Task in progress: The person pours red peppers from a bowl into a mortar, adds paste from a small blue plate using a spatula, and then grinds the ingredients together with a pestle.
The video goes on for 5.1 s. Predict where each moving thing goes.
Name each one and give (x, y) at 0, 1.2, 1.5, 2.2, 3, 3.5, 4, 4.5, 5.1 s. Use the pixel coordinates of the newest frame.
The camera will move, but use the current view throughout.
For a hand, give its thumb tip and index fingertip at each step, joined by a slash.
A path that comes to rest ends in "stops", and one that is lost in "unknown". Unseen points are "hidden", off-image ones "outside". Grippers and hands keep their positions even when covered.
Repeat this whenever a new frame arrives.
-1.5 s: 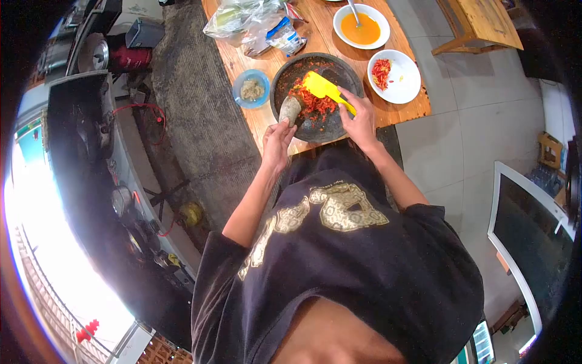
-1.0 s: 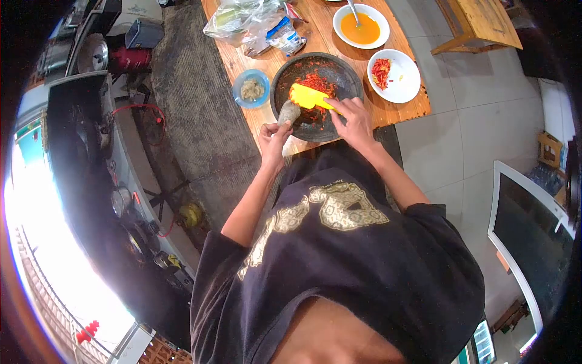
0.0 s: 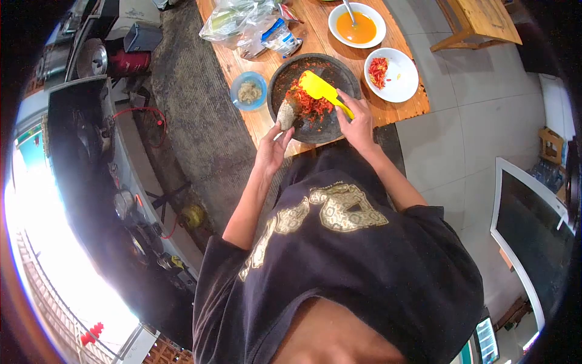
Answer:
yellow plastic spatula: (324, 90) (329, 120) (333, 129) (325, 116) (318, 107) (328, 119) (329, 125) (320, 116) (328, 117)
gray stone pestle: (286, 113) (268, 121) (268, 123) (272, 128) stops
left hand: (276, 123)/(283, 122) (260, 132)/(276, 128) (259, 137)/(274, 133) (263, 141)/(277, 140) stops
right hand: (340, 108)/(340, 91) (347, 127)/(341, 115) (354, 130)/(346, 124) (346, 114)/(337, 111) (333, 113)/(326, 106) (346, 126)/(339, 119) (350, 125)/(339, 121) (343, 118)/(331, 112) (351, 121)/(339, 116)

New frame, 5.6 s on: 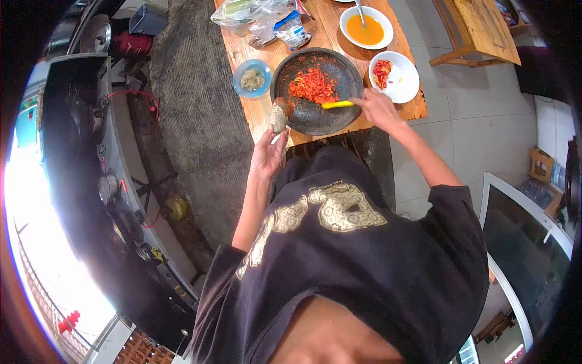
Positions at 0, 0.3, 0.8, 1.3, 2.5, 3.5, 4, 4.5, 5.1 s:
yellow plastic spatula: (342, 104) (335, 102) (321, 109) (307, 103) (313, 79) (317, 68) (323, 84) (305, 81) (321, 83)
gray stone pestle: (279, 116) (276, 116) (274, 116) (271, 117) (277, 115) (279, 113) (274, 112) (273, 111) (278, 102)
left hand: (270, 127)/(280, 128) (266, 127)/(277, 129) (263, 126)/(275, 126) (261, 128)/(272, 128) (266, 127)/(277, 126) (267, 123)/(274, 122) (262, 120)/(270, 121) (261, 120)/(270, 119) (265, 112)/(274, 110)
right hand: (364, 108)/(352, 101) (359, 102)/(348, 96) (342, 109)/(332, 104) (321, 109)/(312, 101) (324, 85)/(320, 85) (328, 80)/(323, 75) (334, 92)/(335, 88) (319, 91)/(319, 84) (331, 96)/(331, 91)

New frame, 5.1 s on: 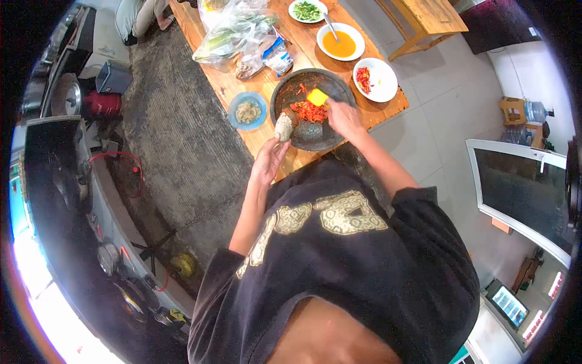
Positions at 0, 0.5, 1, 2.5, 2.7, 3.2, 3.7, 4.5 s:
yellow plastic spatula: (321, 99) (317, 100) (311, 94) (345, 95) (340, 105) (384, 88) (376, 89) (376, 89)
gray stone pestle: (285, 126) (283, 127) (286, 130) (290, 131) (289, 131) (291, 132) (296, 125) (321, 116)
left hand: (275, 137)/(281, 135) (275, 139)/(280, 137) (277, 140)/(282, 138) (279, 140)/(286, 139) (279, 137)/(286, 136) (281, 141)/(286, 141) (294, 137)/(293, 139) (312, 140)/(305, 133)
right hand: (330, 110)/(328, 105) (326, 110)/(323, 104) (319, 105)/(317, 100) (351, 114)/(349, 105) (348, 121)/(345, 108) (386, 98)/(386, 98) (316, 118)/(327, 109) (319, 117)/(328, 112)

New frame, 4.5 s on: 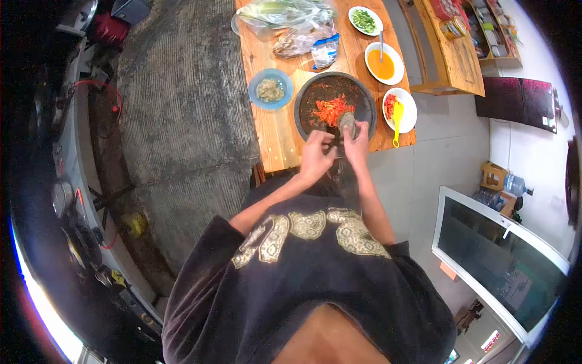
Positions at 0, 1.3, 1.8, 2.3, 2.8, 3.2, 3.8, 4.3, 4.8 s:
gray stone pestle: (347, 125) (334, 97) (331, 102) (326, 112) (337, 99) (328, 111) (331, 104) (352, 94) (326, 116)
left hand: (334, 145)/(330, 136) (263, 127)/(259, 131) (262, 124)/(258, 127) (262, 121)/(257, 121) (263, 124)/(258, 125) (262, 118)/(255, 119) (263, 125)/(256, 125) stops
right hand: (346, 125)/(355, 124) (331, 91)/(336, 95) (325, 101)/(335, 96) (321, 111)/(330, 103) (336, 92)/(341, 96) (326, 109)/(333, 105) (327, 102)/(335, 99) (352, 87)/(356, 89) (321, 117)/(329, 110)

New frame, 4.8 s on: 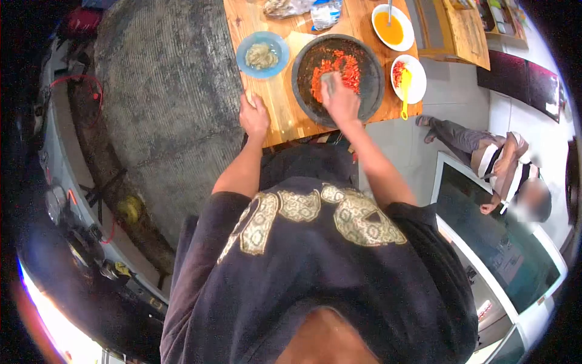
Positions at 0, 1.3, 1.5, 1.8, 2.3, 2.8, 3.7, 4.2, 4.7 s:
gray stone pestle: (328, 84) (327, 64) (338, 54) (339, 56) (337, 65) (317, 71) (311, 79) (339, 64) (321, 74)
right hand: (323, 85)/(332, 77) (325, 65)/(333, 59) (337, 47)/(346, 43) (338, 50)/(346, 49) (329, 62)/(339, 58) (312, 74)/(323, 66) (309, 83)/(314, 75) (336, 58)/(342, 56) (315, 73)/(325, 67)

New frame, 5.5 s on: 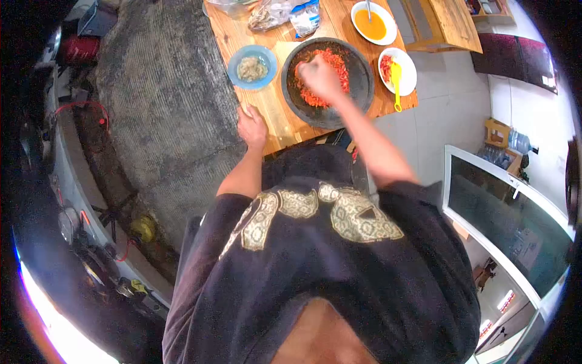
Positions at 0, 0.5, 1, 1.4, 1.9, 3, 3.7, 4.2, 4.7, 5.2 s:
gray stone pestle: (306, 70) (315, 57) (332, 52) (324, 54) (316, 68) (326, 67) (333, 71) (325, 81) (332, 67) (321, 88)
right hand: (303, 66)/(312, 63) (312, 52)/(321, 50) (330, 48)/(338, 46) (318, 50)/(332, 50) (311, 65)/(320, 57) (323, 63)/(332, 61) (329, 64)/(340, 62) (321, 77)/(332, 71) (329, 60)/(338, 60) (314, 87)/(324, 84)

